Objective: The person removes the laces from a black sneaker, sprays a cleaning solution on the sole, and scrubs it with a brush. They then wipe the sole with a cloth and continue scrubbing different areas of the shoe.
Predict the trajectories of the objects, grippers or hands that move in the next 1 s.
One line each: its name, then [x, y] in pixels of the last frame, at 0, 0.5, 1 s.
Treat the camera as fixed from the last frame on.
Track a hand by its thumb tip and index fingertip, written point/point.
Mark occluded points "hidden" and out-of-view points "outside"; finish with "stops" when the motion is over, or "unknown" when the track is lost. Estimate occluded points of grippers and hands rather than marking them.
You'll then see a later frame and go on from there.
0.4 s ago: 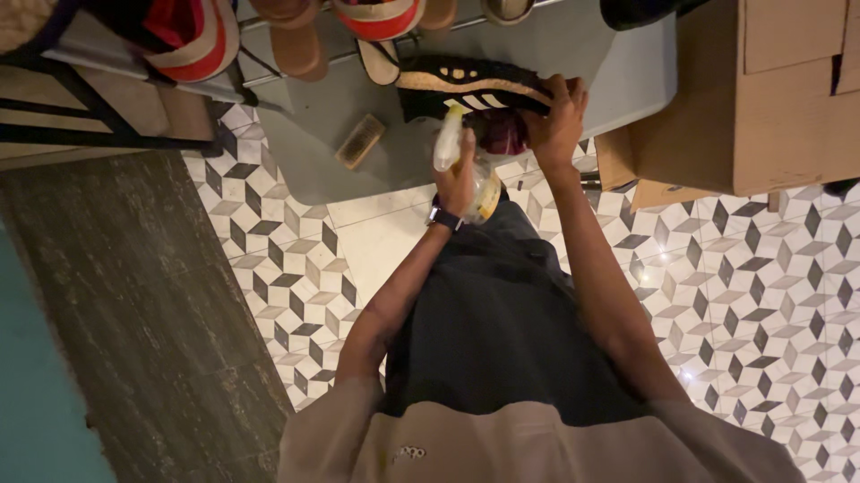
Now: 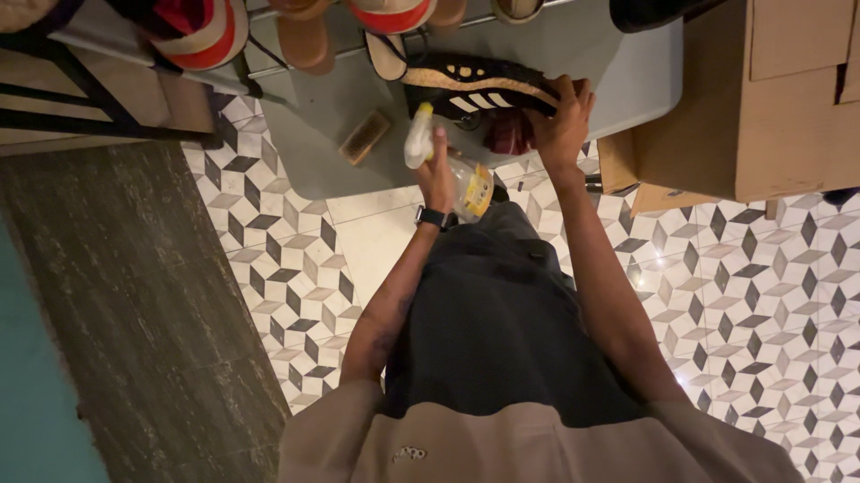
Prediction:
clear spray bottle with yellow label: [458, 174] [456, 172] [487, 165]
left hand: [440, 129]/[436, 123] [432, 130]/[431, 125] [508, 142]/[502, 128]
right hand: [529, 111]/[551, 83] [530, 108]/[553, 84] [536, 116]/[569, 72]

